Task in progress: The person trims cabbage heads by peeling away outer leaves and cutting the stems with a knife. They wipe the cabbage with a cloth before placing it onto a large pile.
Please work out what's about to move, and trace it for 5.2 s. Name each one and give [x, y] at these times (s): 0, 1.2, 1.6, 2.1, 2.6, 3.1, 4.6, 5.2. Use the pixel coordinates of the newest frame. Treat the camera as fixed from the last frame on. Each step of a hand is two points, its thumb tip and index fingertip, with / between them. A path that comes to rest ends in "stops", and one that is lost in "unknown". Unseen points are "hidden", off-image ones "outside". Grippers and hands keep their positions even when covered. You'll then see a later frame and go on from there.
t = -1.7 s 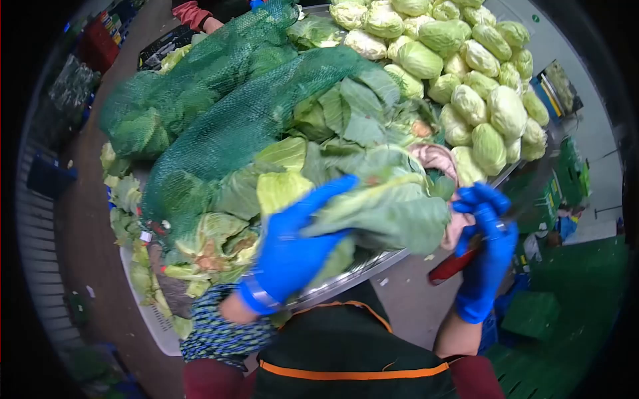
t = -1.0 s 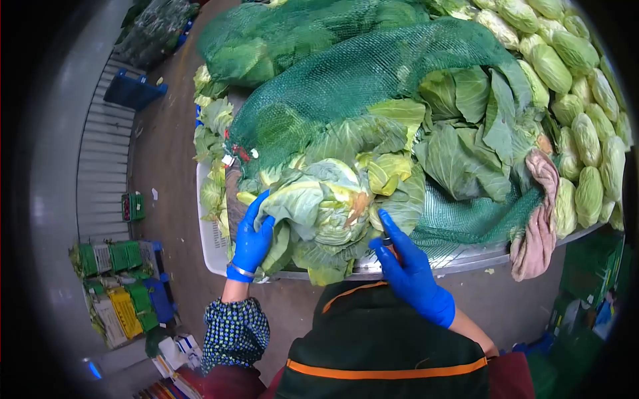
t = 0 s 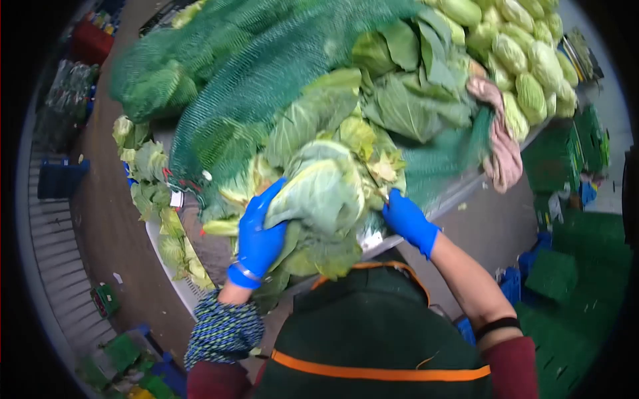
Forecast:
curved knife with red handle: [384, 195] [371, 154] [385, 174] [361, 184] [393, 171] [363, 176] [242, 59] [348, 204]
large cabbage head: [319, 195] [301, 200] [315, 173] [342, 164] [315, 178] [294, 211] [277, 211] [273, 223]
left hand: [284, 212]/[279, 183] [319, 221]/[270, 188] [331, 207]/[296, 152] [352, 184]/[323, 135] [316, 198]/[286, 162] [261, 231]/[250, 212] [213, 229]/[249, 197] [265, 256]/[249, 211]
right hand: [384, 204]/[393, 199] [353, 119]/[364, 109] [380, 217]/[386, 178] [370, 210]/[376, 203] [395, 180]/[396, 179] [351, 193]/[345, 179] [243, 128]/[245, 76] [314, 223]/[298, 189]

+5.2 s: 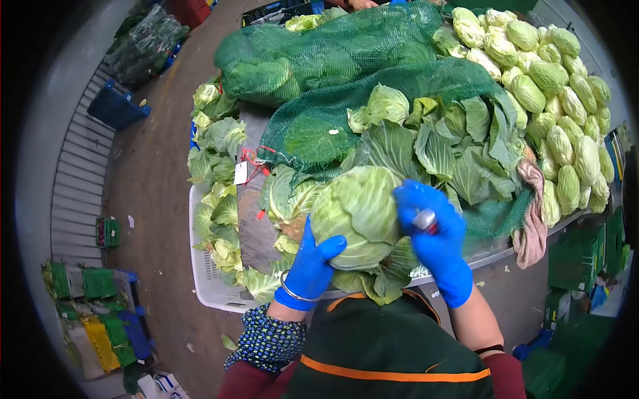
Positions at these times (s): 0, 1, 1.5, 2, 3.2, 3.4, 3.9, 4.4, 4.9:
curved knife with red handle: [424, 217] [453, 180] [456, 189] [470, 193] [455, 220] [439, 214] [384, 258] [384, 229] [393, 232]
large cabbage head: [359, 217] [310, 237] [388, 211] [403, 210] [352, 250] [352, 242] [332, 246] [351, 252] [332, 246]
left hand: [341, 241]/[332, 206] [275, 218]/[294, 196] [367, 234]/[388, 182] [373, 210]/[390, 203] [307, 247]/[347, 226] [302, 241]/[338, 220] [290, 253]/[321, 233] [310, 259]/[333, 239] [338, 277]/[312, 213]
right hand: [393, 226]/[397, 196] [434, 184]/[438, 174] [426, 222]/[418, 180] [432, 221]/[434, 176] [408, 253]/[424, 198] [390, 250]/[406, 209] [404, 263]/[393, 237] [398, 231]/[395, 206] [368, 251]/[372, 211]

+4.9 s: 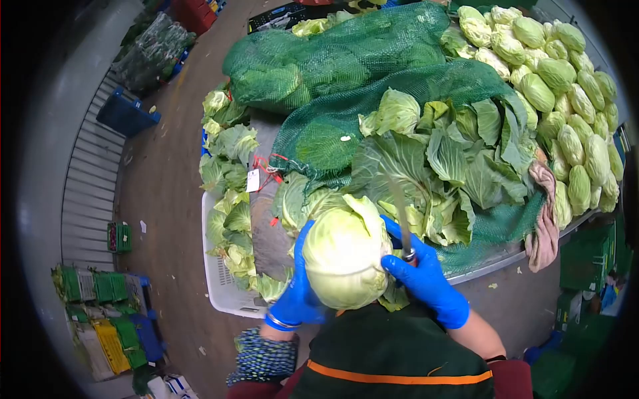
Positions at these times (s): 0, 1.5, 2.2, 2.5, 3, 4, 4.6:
curved knife with red handle: [406, 242] [412, 234] [382, 234] [433, 214] [456, 182] [453, 172] [478, 254]
large cabbage head: [346, 256] [352, 261] [348, 247] [362, 257] [326, 239] [365, 190] [403, 210]
left hand: [351, 287]/[326, 223] [336, 286]/[334, 247] [366, 277]/[334, 242] [368, 293]/[337, 249] [282, 244]/[305, 213] [291, 220]/[338, 206] [377, 217]/[400, 198]
right hand: [382, 262]/[385, 221] [392, 267]/[398, 226] [408, 265]/[399, 238] [419, 231]/[435, 195] [430, 194]/[445, 174] [423, 211]/[412, 149] [478, 246]/[466, 225]

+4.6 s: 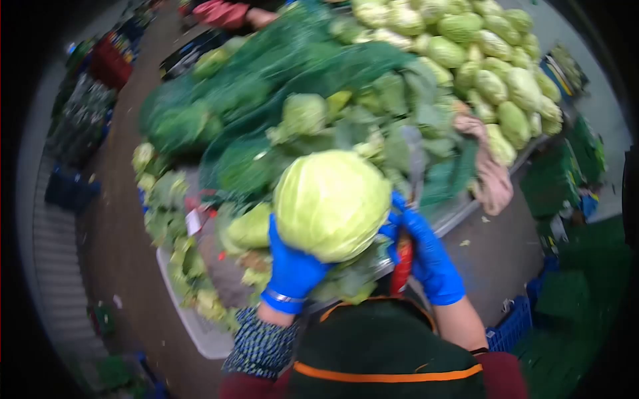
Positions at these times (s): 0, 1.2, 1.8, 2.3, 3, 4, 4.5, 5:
curved knife with red handle: [409, 219] [530, 26] [500, 31] [389, 128] hidden [447, 166] [442, 158] [345, 147]
large cabbage head: [332, 204] [509, 17] [458, 29] stops
cabbage head: [424, 150] [424, 150] [424, 150] [424, 150] [424, 150] [412, 135] [409, 173] [349, 200]
bunch of loose cabbage leaves: [334, 254] [334, 254] [334, 254] [331, 198] [217, 280] [182, 264] stops
left hand: [288, 217]/[312, 193] [465, 93]/[453, 90] [408, 136]/[398, 135] [404, 203]/[376, 170] [212, 326]/[207, 306] [374, 149]/[377, 153] [396, 169]/[396, 141] [359, 260]/[333, 226]
right hand: [403, 212]/[389, 196] [520, 16]/[520, 17] [491, 11]/[486, 13] [392, 148]/[383, 112] [200, 299]/[189, 285] [434, 182]/[434, 164] [429, 152]/[425, 153] [349, 167]/[345, 159]

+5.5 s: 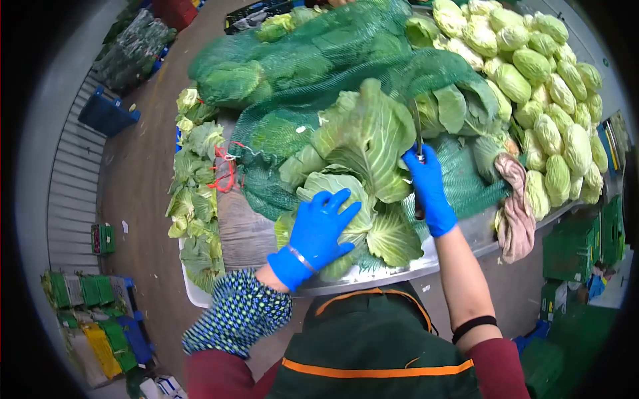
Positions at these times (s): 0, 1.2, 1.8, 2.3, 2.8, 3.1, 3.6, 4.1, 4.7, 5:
curved knife with red handle: [419, 150] [362, 225] [363, 174] [354, 250] [341, 181] [332, 155] [349, 208] [383, 195] [347, 209] [372, 191]
cabbage head: [337, 211] [323, 209] [293, 217] [265, 217] [295, 216] [291, 224] [294, 221] [342, 202] [319, 245] [333, 229]
cabbage stem end with outer leaves: hidden hidden hidden hidden [286, 174] [287, 177] [298, 188] stops
left hand: [356, 246]/[358, 199] [325, 224]/[302, 180] [282, 232]/[266, 200] [233, 211]/[222, 189] [293, 235]/[291, 206] [294, 292]/[291, 272] [274, 226]/[264, 201] [316, 214]/[300, 196] [307, 240]/[298, 217] [306, 218]/[296, 198]
right hand: [404, 153]/[409, 146] [363, 236]/[368, 230] [362, 191]/[366, 181] [356, 261]/[359, 243] [337, 187]/[344, 187] [328, 160]/[338, 159] [331, 228]/[343, 213] [370, 217]/[388, 182] [337, 229]/[343, 218] [355, 222]/[358, 191]

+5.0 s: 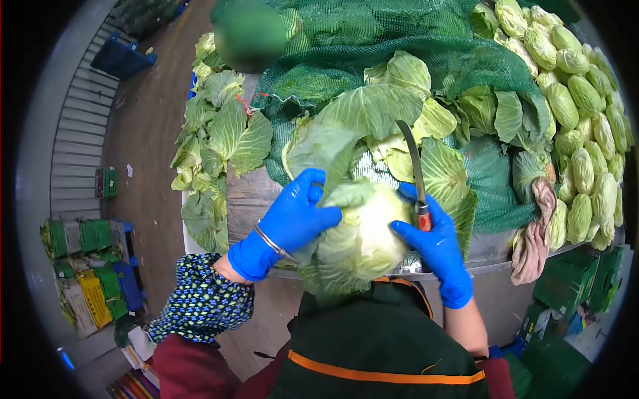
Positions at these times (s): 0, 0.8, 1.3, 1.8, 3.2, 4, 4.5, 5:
curved knife with red handle: [420, 195] [398, 224] [431, 224] [426, 258] [506, 235] [431, 234] [421, 228] [420, 219]
cabbage head: [367, 231] [357, 243] [373, 239] [377, 236] [404, 225] [392, 227] [405, 224] [400, 219]
left hand: [338, 213]/[328, 184] [342, 113]/[341, 102] [380, 247]/[391, 230] [352, 260]/[359, 202] [398, 250]/[380, 205] [391, 254]/[363, 203] [406, 251]/[385, 197] [402, 240]/[376, 188]
right hand: [394, 228]/[403, 190] [380, 231]/[382, 206] [414, 234]/[417, 219] [421, 278]/[432, 256] [495, 230]/[511, 217] [435, 263]/[439, 238] [429, 253]/[428, 231] [430, 241]/[428, 220]

